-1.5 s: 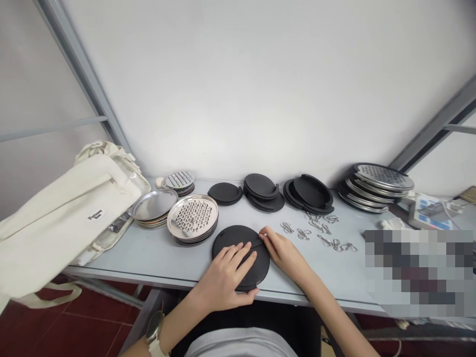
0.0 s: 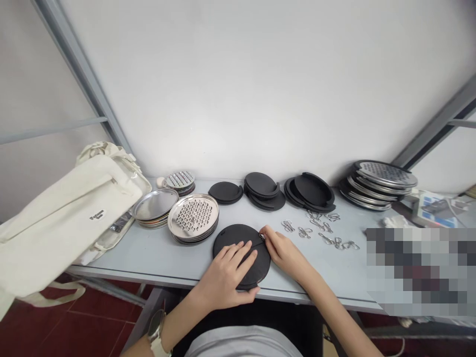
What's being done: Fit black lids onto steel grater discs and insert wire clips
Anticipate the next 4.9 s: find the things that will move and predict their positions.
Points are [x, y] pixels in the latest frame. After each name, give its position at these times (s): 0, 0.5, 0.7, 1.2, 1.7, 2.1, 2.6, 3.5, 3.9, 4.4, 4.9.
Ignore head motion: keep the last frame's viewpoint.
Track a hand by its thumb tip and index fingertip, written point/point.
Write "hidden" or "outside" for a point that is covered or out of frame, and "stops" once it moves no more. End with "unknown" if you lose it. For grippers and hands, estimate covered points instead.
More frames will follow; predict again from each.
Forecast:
right hand: [266, 238]/[260, 238] [266, 238]/[259, 238] [265, 238]/[259, 238] [264, 236]/[261, 238] [264, 236]/[265, 244] stops

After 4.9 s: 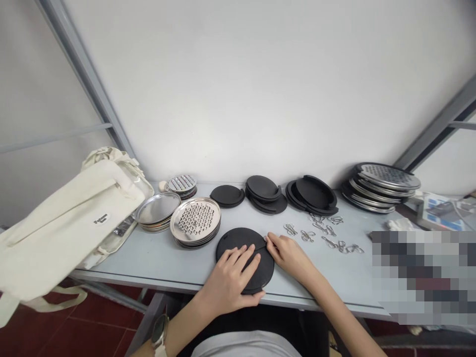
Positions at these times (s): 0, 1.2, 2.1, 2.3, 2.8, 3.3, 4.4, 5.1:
right hand: [267, 240]/[269, 249] [267, 238]/[268, 248] [267, 240]/[269, 249] [266, 239]/[268, 247] [276, 230]/[272, 239] [278, 228]/[274, 236] [266, 239]/[261, 240] [267, 241]/[261, 243]

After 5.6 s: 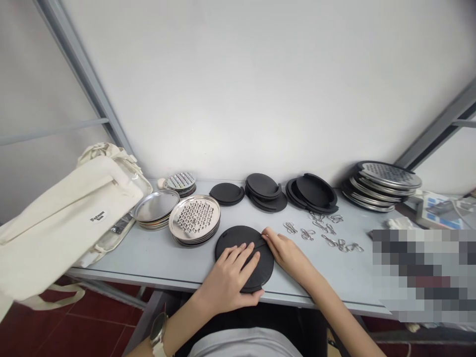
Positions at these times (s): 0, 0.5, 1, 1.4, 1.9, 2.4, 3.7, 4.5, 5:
right hand: [266, 238]/[263, 242] [270, 239]/[264, 242] [272, 241]/[262, 240] [273, 241]/[264, 241] [274, 240]/[265, 243] [269, 234]/[272, 242] [265, 240]/[269, 251] stops

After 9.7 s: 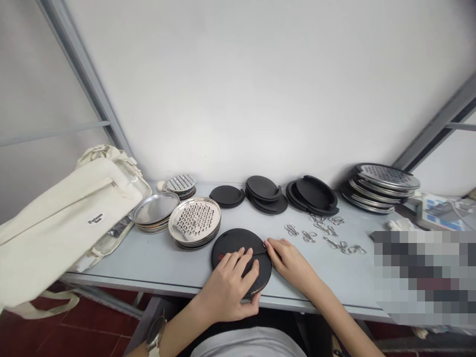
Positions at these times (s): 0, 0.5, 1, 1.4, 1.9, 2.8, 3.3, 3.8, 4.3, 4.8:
metal wire clip: [266, 244] [267, 246] [265, 244] [266, 243] [266, 243] [267, 245] [267, 247] [268, 246] [271, 248] [277, 247]
right hand: [266, 244]/[268, 256] [267, 247]/[273, 259] [266, 244]/[268, 258] [266, 244]/[269, 259] [266, 245]/[271, 257] [268, 246]/[272, 256] [268, 246]/[275, 258] [269, 247]/[274, 259] [272, 246]/[279, 260] [278, 246]/[287, 258]

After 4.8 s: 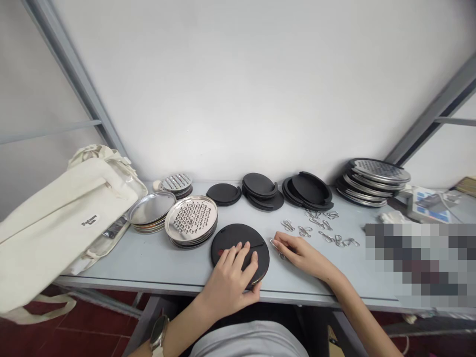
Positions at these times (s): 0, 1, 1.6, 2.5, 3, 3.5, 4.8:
right hand: [274, 241]/[283, 253] [268, 241]/[275, 256] stops

